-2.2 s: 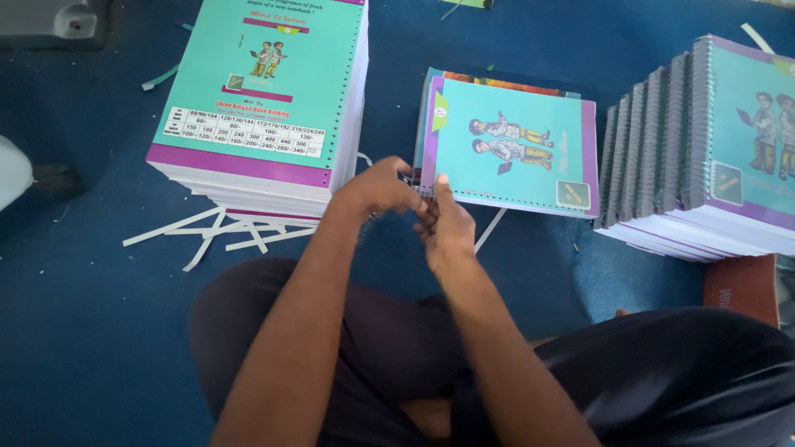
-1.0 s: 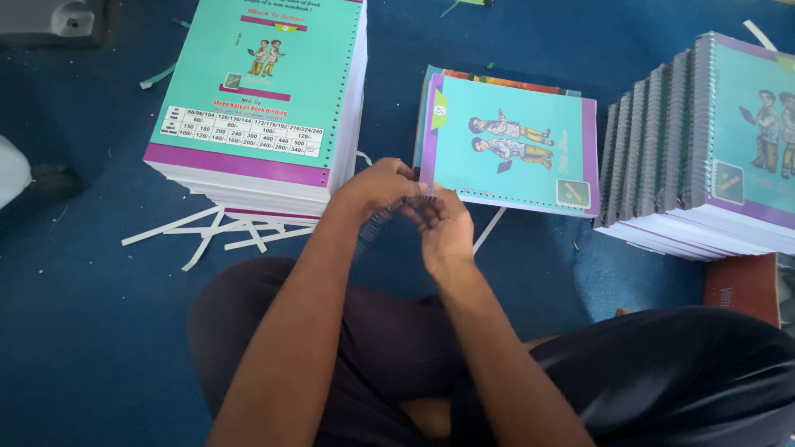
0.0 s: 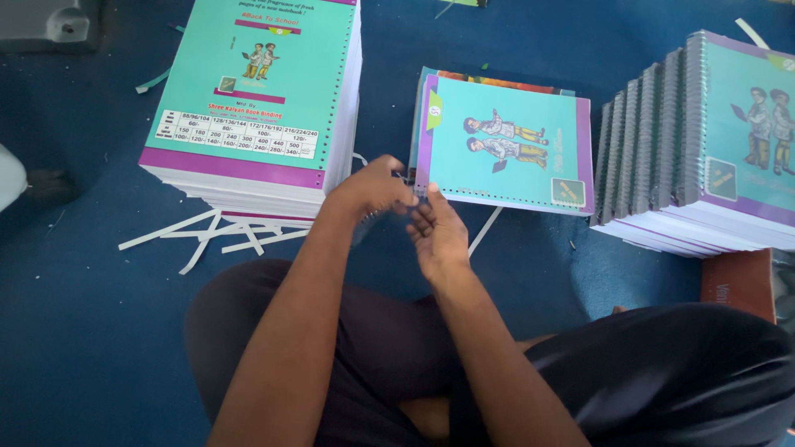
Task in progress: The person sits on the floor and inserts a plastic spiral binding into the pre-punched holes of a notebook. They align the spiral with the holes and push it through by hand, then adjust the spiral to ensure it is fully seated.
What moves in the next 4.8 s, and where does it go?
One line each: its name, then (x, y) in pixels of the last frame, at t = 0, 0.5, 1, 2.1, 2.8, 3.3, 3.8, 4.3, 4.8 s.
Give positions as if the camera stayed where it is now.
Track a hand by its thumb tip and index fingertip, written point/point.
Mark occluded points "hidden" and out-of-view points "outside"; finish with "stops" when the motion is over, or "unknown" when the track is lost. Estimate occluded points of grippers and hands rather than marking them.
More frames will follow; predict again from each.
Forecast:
left hand: (408, 200)/(402, 174) (412, 198)/(408, 175) (415, 196)/(405, 170) (410, 197)/(405, 175) (412, 180)/(408, 184) (412, 202)/(401, 170) (421, 180)/(407, 183) (425, 178)/(409, 186) (426, 186)/(405, 179)
right hand: (435, 189)/(425, 195) (441, 189)/(424, 203) (447, 186)/(426, 203) (431, 193)/(430, 185) (441, 188)/(424, 192) (452, 191)/(429, 190) (445, 191)/(441, 185) stops

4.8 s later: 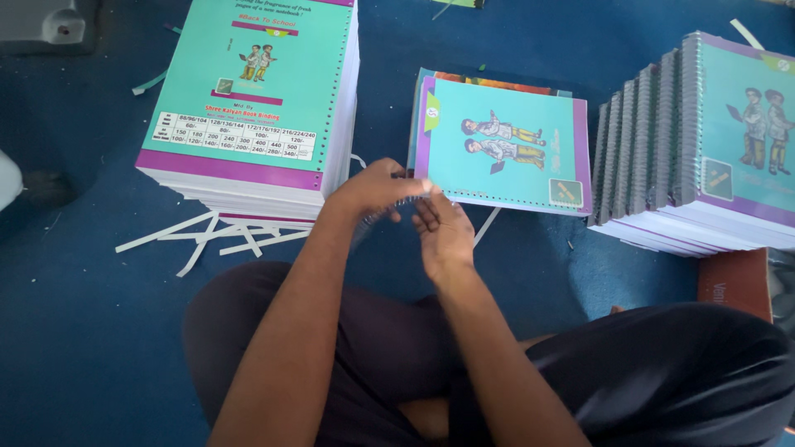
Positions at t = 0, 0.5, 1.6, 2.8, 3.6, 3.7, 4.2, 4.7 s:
clear plastic spiral binding coil: (395, 206) (397, 202) (402, 196) stops
left hand: (424, 187)/(403, 181) (420, 195)/(399, 173) (410, 207)/(399, 169) (415, 195)/(400, 166) (422, 177)/(405, 182) (425, 198)/(395, 163) (423, 182)/(401, 171) (424, 190)/(404, 163)
right hand: (440, 188)/(433, 189) (457, 189)/(436, 191) (441, 188)/(432, 194) (462, 188)/(439, 200) (446, 197)/(449, 188) (448, 192)/(449, 194) (440, 195)/(445, 188) (445, 195)/(437, 191)

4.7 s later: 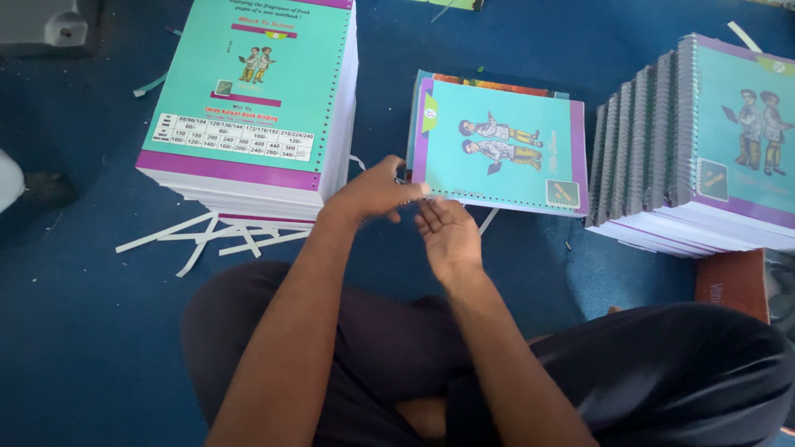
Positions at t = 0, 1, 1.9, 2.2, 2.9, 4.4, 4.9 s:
left hand: (423, 191)/(403, 165) (415, 201)/(403, 164) (415, 203)/(394, 153) (420, 196)/(386, 159) (419, 206)/(397, 141) (420, 195)/(418, 199) (431, 187)/(420, 197)
right hand: (443, 196)/(435, 192) (469, 193)/(450, 190) (448, 184)/(437, 195) (435, 198)/(440, 192) (445, 185)/(433, 200) (469, 185)/(450, 216) (454, 211)/(457, 187)

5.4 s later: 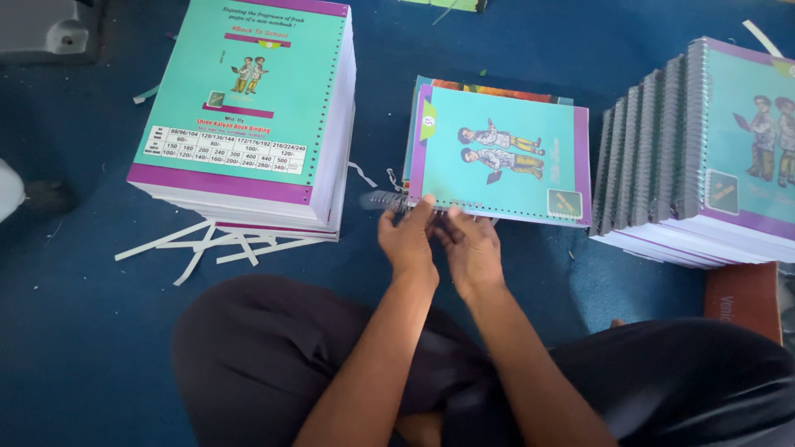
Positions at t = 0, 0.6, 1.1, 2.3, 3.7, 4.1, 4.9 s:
left hand: (428, 201)/(404, 199) (430, 202)/(425, 207) (424, 202)/(422, 203) (427, 199)/(426, 206) (418, 197)/(424, 201) (423, 191)/(425, 209) (428, 195)/(428, 201)
right hand: (458, 213)/(459, 199) (467, 203)/(452, 211) (483, 200)/(457, 207) (468, 205)/(462, 211) (464, 205)/(466, 201) (455, 214)/(462, 197) (465, 200)/(457, 213)

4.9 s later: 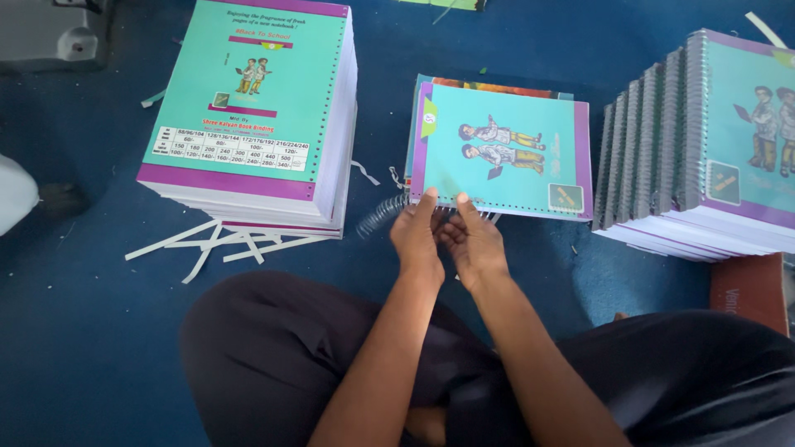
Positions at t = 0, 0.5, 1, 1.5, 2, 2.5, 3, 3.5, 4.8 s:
right hand: (465, 197)/(458, 210) (487, 209)/(467, 208) (493, 196)/(468, 211) (479, 203)/(474, 206) (466, 209)/(473, 198) (466, 209)/(465, 204) (494, 213)/(476, 211) (488, 203)/(477, 198) (468, 208)/(467, 203)

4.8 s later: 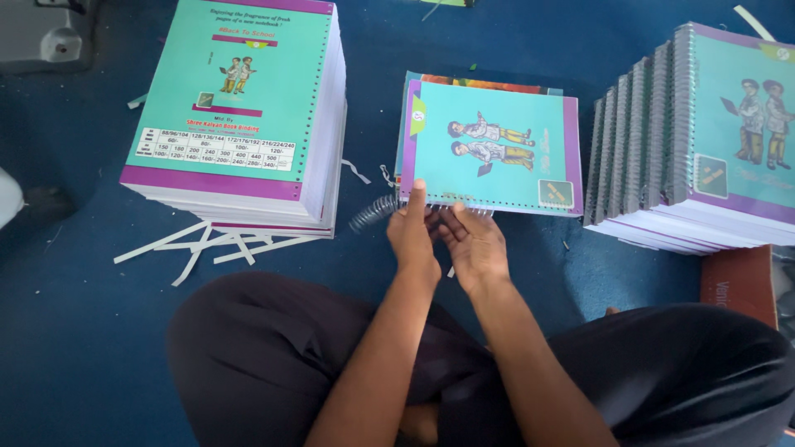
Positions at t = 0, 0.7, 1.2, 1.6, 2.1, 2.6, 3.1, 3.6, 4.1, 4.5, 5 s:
right hand: (462, 204)/(461, 199) (481, 196)/(462, 207) (499, 197)/(476, 204) (501, 198)/(481, 197) (474, 206)/(472, 195) (471, 202)/(465, 200) (470, 196)/(460, 209) (477, 194)/(464, 209) (505, 195)/(478, 208) (469, 206)/(473, 200) (461, 210)/(466, 195)

